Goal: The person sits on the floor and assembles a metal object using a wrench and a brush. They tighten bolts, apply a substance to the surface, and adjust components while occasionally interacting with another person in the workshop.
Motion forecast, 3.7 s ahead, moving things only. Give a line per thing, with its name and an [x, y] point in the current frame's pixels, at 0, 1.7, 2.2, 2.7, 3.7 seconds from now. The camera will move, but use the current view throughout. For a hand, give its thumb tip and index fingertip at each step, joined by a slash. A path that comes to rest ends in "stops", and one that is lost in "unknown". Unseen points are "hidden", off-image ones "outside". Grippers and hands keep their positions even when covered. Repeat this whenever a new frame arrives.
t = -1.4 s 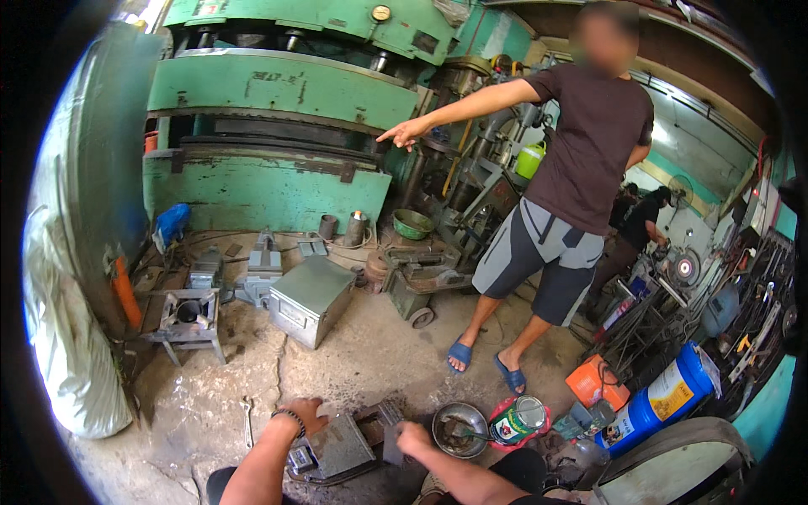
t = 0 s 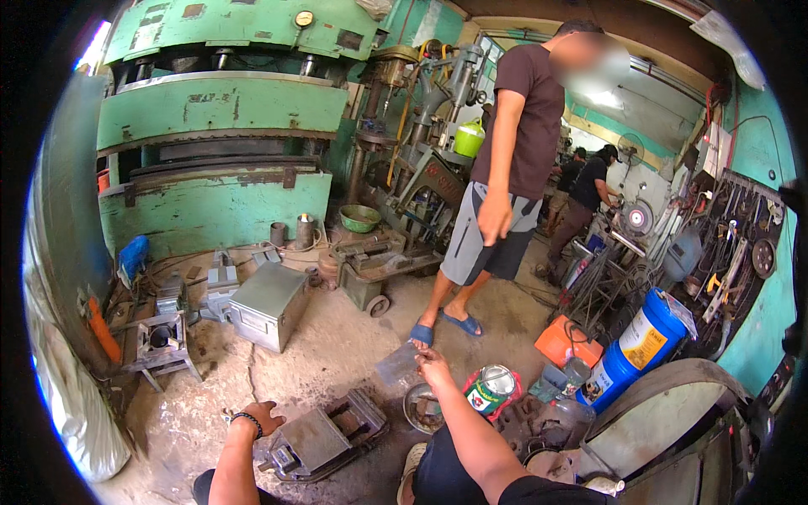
sheet of sandpaper: [398, 366] [385, 371] [380, 372] [375, 372] [407, 370]
right hand: [412, 357]/[413, 353] [398, 360]/[399, 354] [394, 359]/[395, 351] [393, 361]/[392, 354] [421, 364]/[422, 361]

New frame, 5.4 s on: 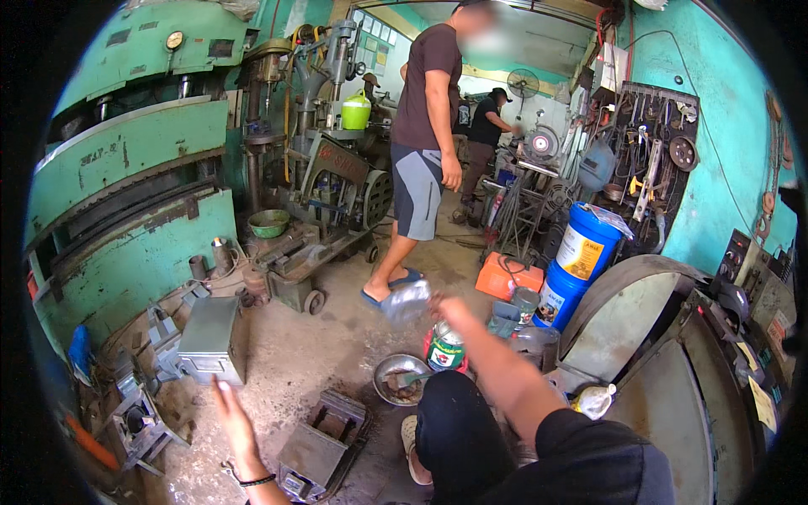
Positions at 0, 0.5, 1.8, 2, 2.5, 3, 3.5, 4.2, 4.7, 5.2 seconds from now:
sheet of sandpaper: [407, 303] [472, 234] [391, 311] [408, 306] [423, 313] [340, 445] [284, 459] [250, 465] [247, 458] [248, 457]
small green rag: hidden hidden [398, 504] [398, 504] [398, 504] [398, 504] [398, 504] [356, 496] [305, 455] [283, 440]
right hand: [427, 301]/[425, 301] [490, 225]/[493, 220] [393, 294]/[392, 289] [404, 288]/[397, 291] [420, 292]/[405, 304] [326, 438]/[321, 445] [330, 487]/[334, 495] [371, 491]/[367, 487] [316, 460]/[311, 439] [290, 436]/[286, 423]

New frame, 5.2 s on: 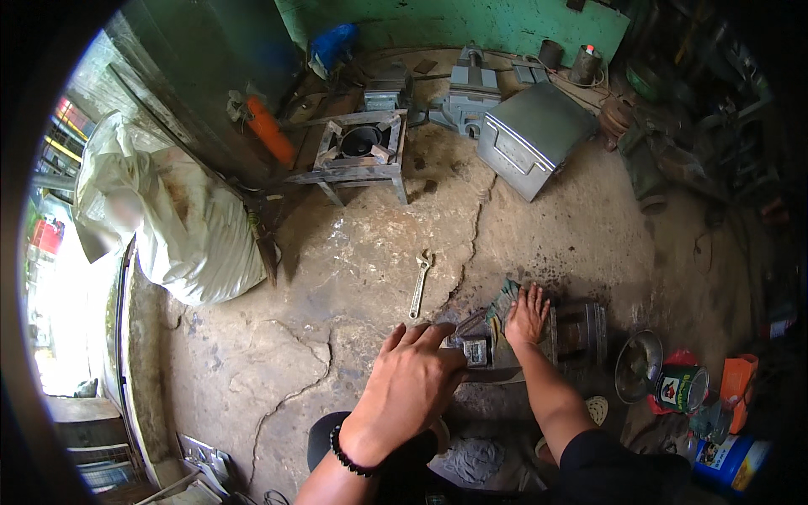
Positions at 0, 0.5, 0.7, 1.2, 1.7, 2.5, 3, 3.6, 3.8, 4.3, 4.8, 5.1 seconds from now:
sheet of sandpaper: [490, 375] [477, 370] [486, 368] [484, 373] [501, 400] [495, 406] [530, 410] [508, 385] [473, 383] [471, 418] [492, 421] [502, 423]
small green rag: [505, 300] [527, 340] [529, 299] [517, 335] [500, 427] [491, 446] [502, 436] [498, 439] [490, 446] stops
left hand: [458, 375]/[457, 367] [447, 369]/[445, 360] [455, 368]/[453, 358] [455, 369]/[453, 361] [484, 394]/[478, 379] [490, 396]/[487, 382] [521, 398]/[519, 389] [501, 376]/[496, 363] [462, 372]/[456, 358] [467, 394]/[458, 385] [418, 359]/[412, 337] [430, 356]/[424, 337]
right hand: [514, 304]/[524, 288] [535, 345]/[547, 325] [524, 304]/[537, 288] [524, 349]/[526, 328] [505, 433]/[499, 418] [499, 446]/[494, 436] [508, 435]/[504, 418] [504, 441]/[501, 425] [497, 428]/[503, 405] [496, 435]/[472, 406] [501, 427]/[499, 415] [506, 428]/[505, 416]

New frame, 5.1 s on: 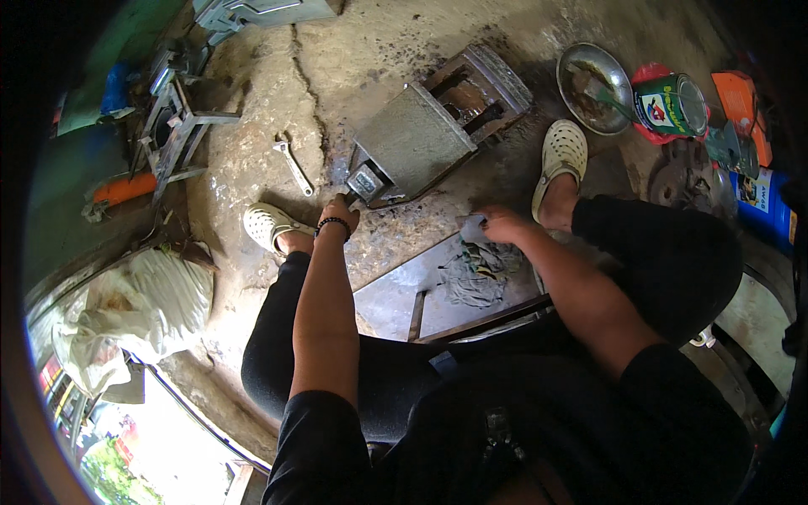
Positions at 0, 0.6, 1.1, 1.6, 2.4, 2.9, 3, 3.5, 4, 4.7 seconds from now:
heavy gray machine vise: [432, 129] [438, 134] [451, 140] [436, 143] [448, 145] [451, 143] [452, 144] [464, 133] [447, 58] [451, 48]
sheet of sandpaper: [473, 229] [474, 221] [485, 226] [461, 237] [478, 221] [524, 147] [526, 140] [538, 59] outside [596, 111]
left hand: [355, 211]/[340, 199] [359, 219]/[346, 215] [402, 233]/[396, 233] [394, 241]/[393, 233] [407, 244]/[401, 246] [414, 241]/[403, 247] [414, 244]/[404, 249] [416, 283]/[400, 282] [447, 204]/[434, 206] [413, 158]/[394, 164]
right hand: [479, 232]/[473, 219] [470, 228]/[463, 215] [485, 231]/[482, 224] [470, 241]/[469, 234] [471, 226]/[470, 227] [527, 153]/[523, 143] [534, 148]/[528, 137] [543, 73]/[545, 67] outside [595, 119]/[596, 117]

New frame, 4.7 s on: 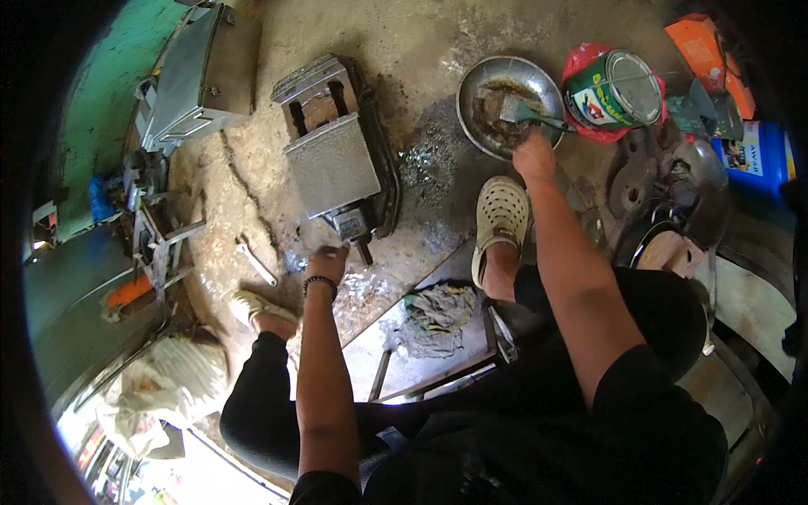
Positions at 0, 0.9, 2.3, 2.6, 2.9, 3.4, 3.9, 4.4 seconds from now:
sheet of sandpaper: [528, 133] [525, 139] [379, 212] [378, 215] [382, 211] [383, 216] [379, 210] [382, 216]
left hand: [349, 242]/[339, 248] [326, 152]/[300, 147] stops
right hand: [527, 143]/[530, 138] [521, 149]/[523, 144] [365, 225]/[377, 211] [366, 227]/[376, 211] [365, 228]/[375, 211] [367, 231]/[375, 221] [361, 227]/[373, 209] [363, 235]/[379, 212]

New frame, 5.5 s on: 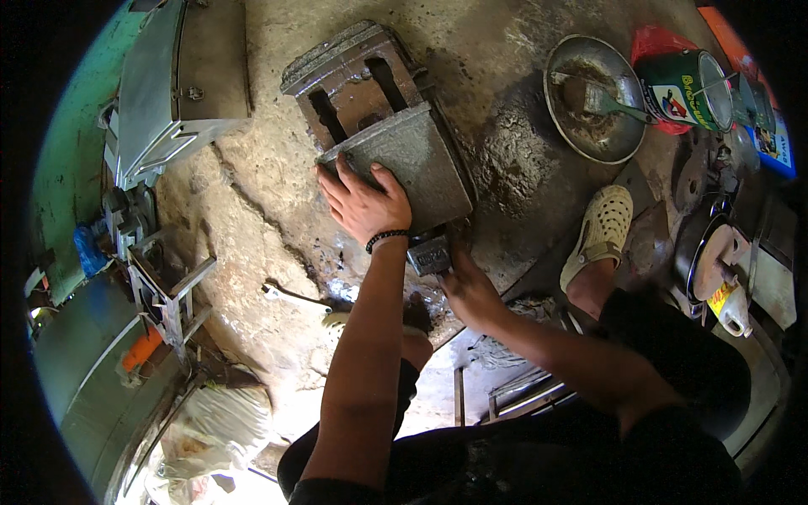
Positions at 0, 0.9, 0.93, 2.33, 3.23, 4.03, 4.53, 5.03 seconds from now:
left hand: [373, 167]/[335, 155] [371, 170]/[334, 159] [375, 170]/[337, 159] [372, 165]/[335, 155] [367, 160]/[328, 154] [360, 162]/[323, 154] stops
right hand: [447, 267]/[453, 218] [442, 263]/[446, 230] [446, 265]/[448, 228] [443, 268]/[449, 230] [438, 273]/[447, 230] [463, 285]/[462, 240] [464, 285]/[459, 255] [442, 280]/[443, 236]

